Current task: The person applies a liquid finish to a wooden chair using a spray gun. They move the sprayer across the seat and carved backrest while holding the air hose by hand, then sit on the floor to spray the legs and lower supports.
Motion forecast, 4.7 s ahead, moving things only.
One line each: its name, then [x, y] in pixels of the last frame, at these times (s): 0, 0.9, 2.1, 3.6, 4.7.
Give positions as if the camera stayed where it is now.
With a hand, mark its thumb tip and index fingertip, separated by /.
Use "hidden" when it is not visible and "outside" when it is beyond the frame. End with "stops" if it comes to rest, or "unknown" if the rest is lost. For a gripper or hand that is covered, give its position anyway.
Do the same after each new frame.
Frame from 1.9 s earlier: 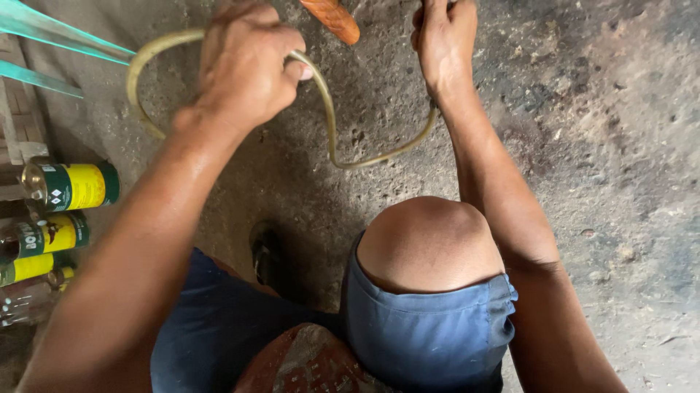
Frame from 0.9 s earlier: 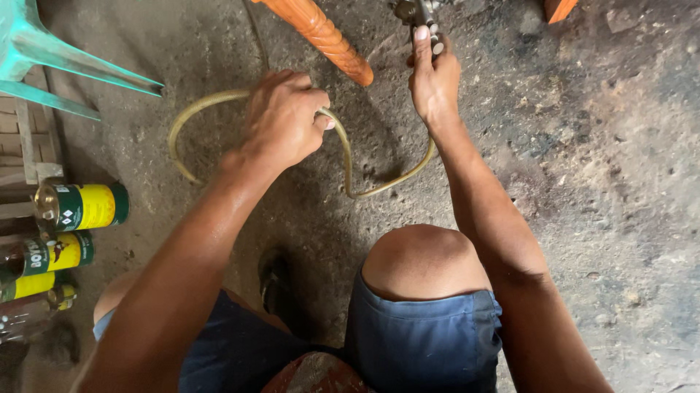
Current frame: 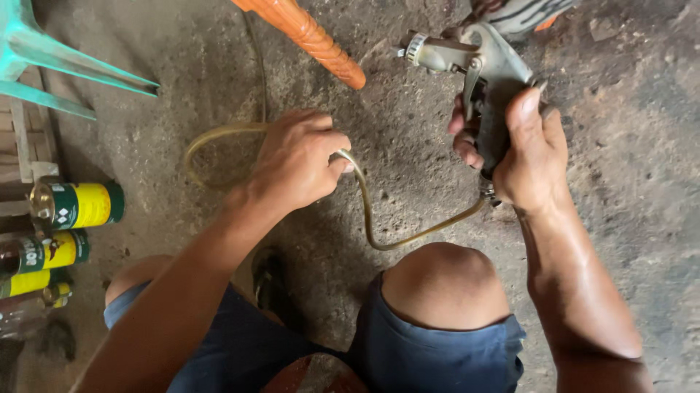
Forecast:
metal spray gun with paint cup: [498, 60] [481, 54] [430, 37] [442, 75] [591, 65]
long yellowish air hose: [350, 159] [361, 169] [352, 138] [319, 147] [287, 108]
left hand: [350, 164]/[340, 156] [361, 173]/[353, 166] [349, 141]/[343, 131] [375, 167]/[379, 169] [360, 137]/[353, 129]
right hand: [535, 95]/[473, 92] [504, 55]/[474, 99] [430, 60]/[447, 53] [433, 153]/[433, 104] [479, 170]/[529, 114]

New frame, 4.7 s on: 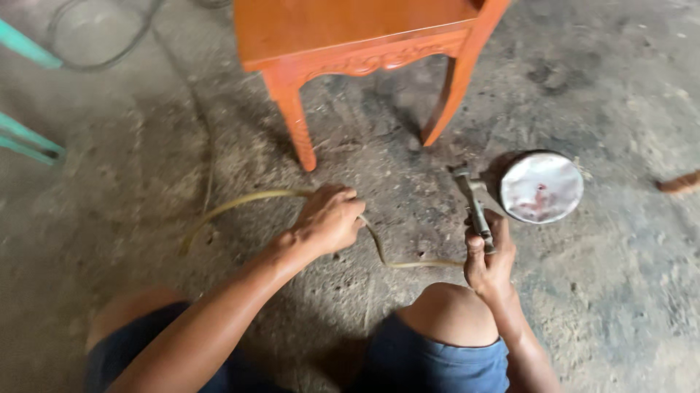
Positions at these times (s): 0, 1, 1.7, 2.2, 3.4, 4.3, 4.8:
metal spray gun with paint cup: [509, 193] outside hidden hidden hidden hidden hidden
long yellowish air hose: [301, 194] [364, 167] outside hidden hidden hidden hidden
left hand: [361, 221]/[355, 216] [361, 174]/[352, 166] outside unknown
right hand: [469, 238]/[474, 214] [675, 121]/[697, 108] unknown

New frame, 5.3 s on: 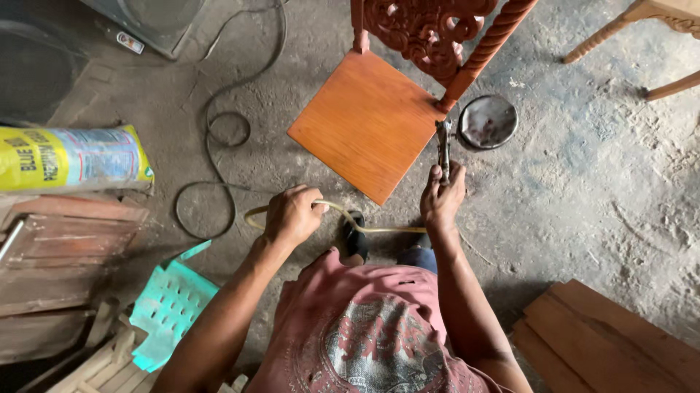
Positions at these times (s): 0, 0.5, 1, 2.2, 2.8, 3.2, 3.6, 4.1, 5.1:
metal spray gun with paint cup: [465, 129] [453, 150] [400, 116] [463, 100] [668, 85] [674, 28] outside [499, 117] outside
long yellowish air hose: [328, 203] [330, 206] [282, 207] [284, 203] [375, 223] [420, 224] [421, 227] [352, 329] [466, 186]
left hand: [325, 204]/[319, 199] [324, 205]/[317, 204] [280, 208]/[271, 206] [286, 206]/[276, 200] [371, 226]/[361, 223] [421, 228]/[407, 229] [419, 234]/[407, 238] [350, 342]/[341, 342] [468, 193]/[457, 198]
right hand: [437, 165]/[444, 164] [425, 180]/[434, 180] [381, 151]/[392, 149] [419, 156]/[436, 142] [608, 161]/[595, 124] [648, 123]/[642, 95] [674, 127]/[650, 83] [507, 182]/[479, 172] [689, 7]/outside

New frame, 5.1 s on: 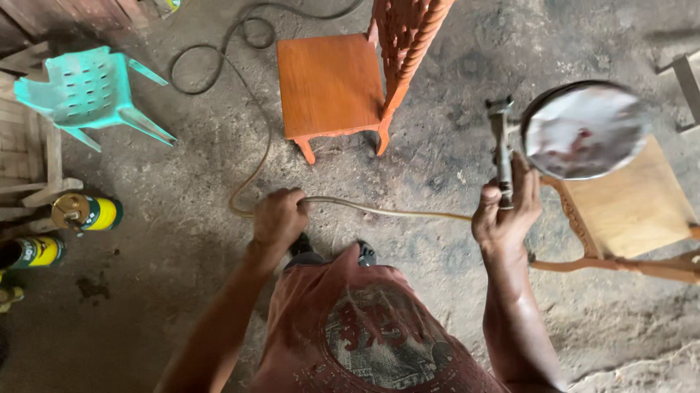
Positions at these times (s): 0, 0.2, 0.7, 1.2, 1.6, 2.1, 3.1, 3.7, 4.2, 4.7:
metal spray gun with paint cup: [541, 136] [536, 119] [478, 132] [477, 138] [433, 141] [456, 146] [396, 147] [372, 94] [359, 62] [360, 79]
long yellowish air hose: [314, 199] [323, 199] [337, 213] [343, 213] [353, 213] [330, 218] [272, 218] [273, 210] [278, 208] [292, 209]
left hand: [309, 204]/[300, 201] [319, 204]/[310, 204] [342, 215]/[333, 218] [344, 210]/[338, 211] [349, 210]/[345, 209] [330, 218]/[323, 219] [264, 214]/[256, 217] [263, 203]/[255, 205] [262, 196]/[257, 203] [271, 201]/[267, 203]
right hand: [492, 192]/[513, 152] [504, 175]/[509, 149] [469, 176]/[478, 160] [462, 172]/[473, 157] [429, 172]/[441, 168] [445, 178]/[449, 177] [383, 172]/[389, 178] [364, 114]/[372, 113] [353, 85]/[359, 89] [356, 101]/[365, 106]

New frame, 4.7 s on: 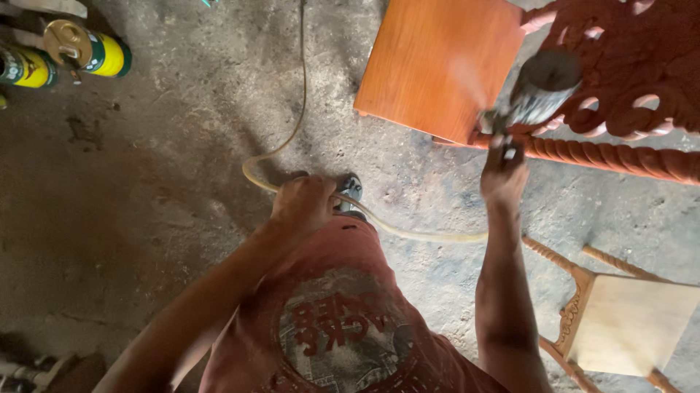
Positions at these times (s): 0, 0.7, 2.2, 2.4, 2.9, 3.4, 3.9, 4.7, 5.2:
metal spray gun with paint cup: [523, 107] [472, 119] [459, 343] [467, 352] [513, 362] [533, 390] [522, 369] [521, 341] [550, 359]
orange-stained carved wooden chair: [503, 74] [503, 74] [503, 74] [503, 74] [507, 106] [486, 131] [526, 135] [490, 47] [500, 92]
left hand: [333, 199]/[327, 196] [340, 202]/[331, 197] [465, 259]/[487, 219] [573, 251]/[602, 205] [683, 163]/outside [623, 177]/[682, 144] [542, 226]/[599, 243] [633, 154]/[680, 68] unknown
right hand: [499, 134]/[501, 139] [470, 158]/[470, 163] [394, 350]/[422, 345] [408, 358]/[433, 352] [457, 374]/[475, 363] outside/[493, 381] [466, 381]/[482, 369] [462, 370]/[460, 345] [484, 374]/[478, 351]

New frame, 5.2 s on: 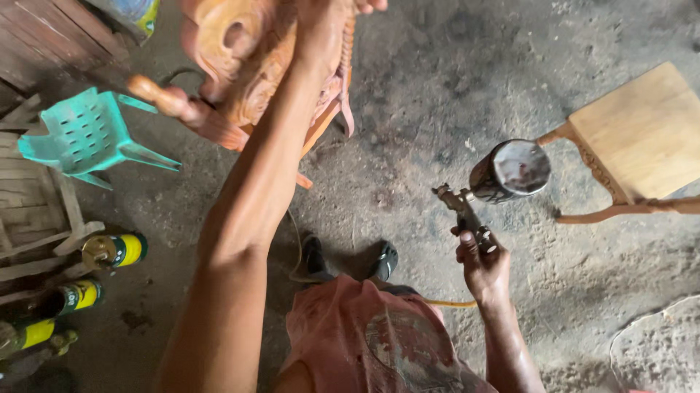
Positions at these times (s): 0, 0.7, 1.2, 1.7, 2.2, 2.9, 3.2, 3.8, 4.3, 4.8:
metal spray gun with paint cup: [487, 188] [487, 191] [502, 144] [504, 190] [368, 184] [429, 153] [387, 185] [277, 179] [321, 154] [286, 117]
long yellowish air hose: [297, 240] [297, 240] [297, 240] [302, 247] [255, 247] [282, 251] [296, 252] [198, 205] [196, 227] [164, 205]
orange-stained carved wooden chair: [310, 86] [335, 104] [346, 91] stops
right hand: [461, 233]/[456, 230] [461, 228]/[454, 227] [466, 187]/[460, 179] [520, 178]/[495, 144] [359, 220]/[373, 201] [405, 201]/[408, 176] [386, 220]/[393, 200] [280, 236]/[280, 211] [286, 215]/[295, 204] [259, 156]/[282, 161]

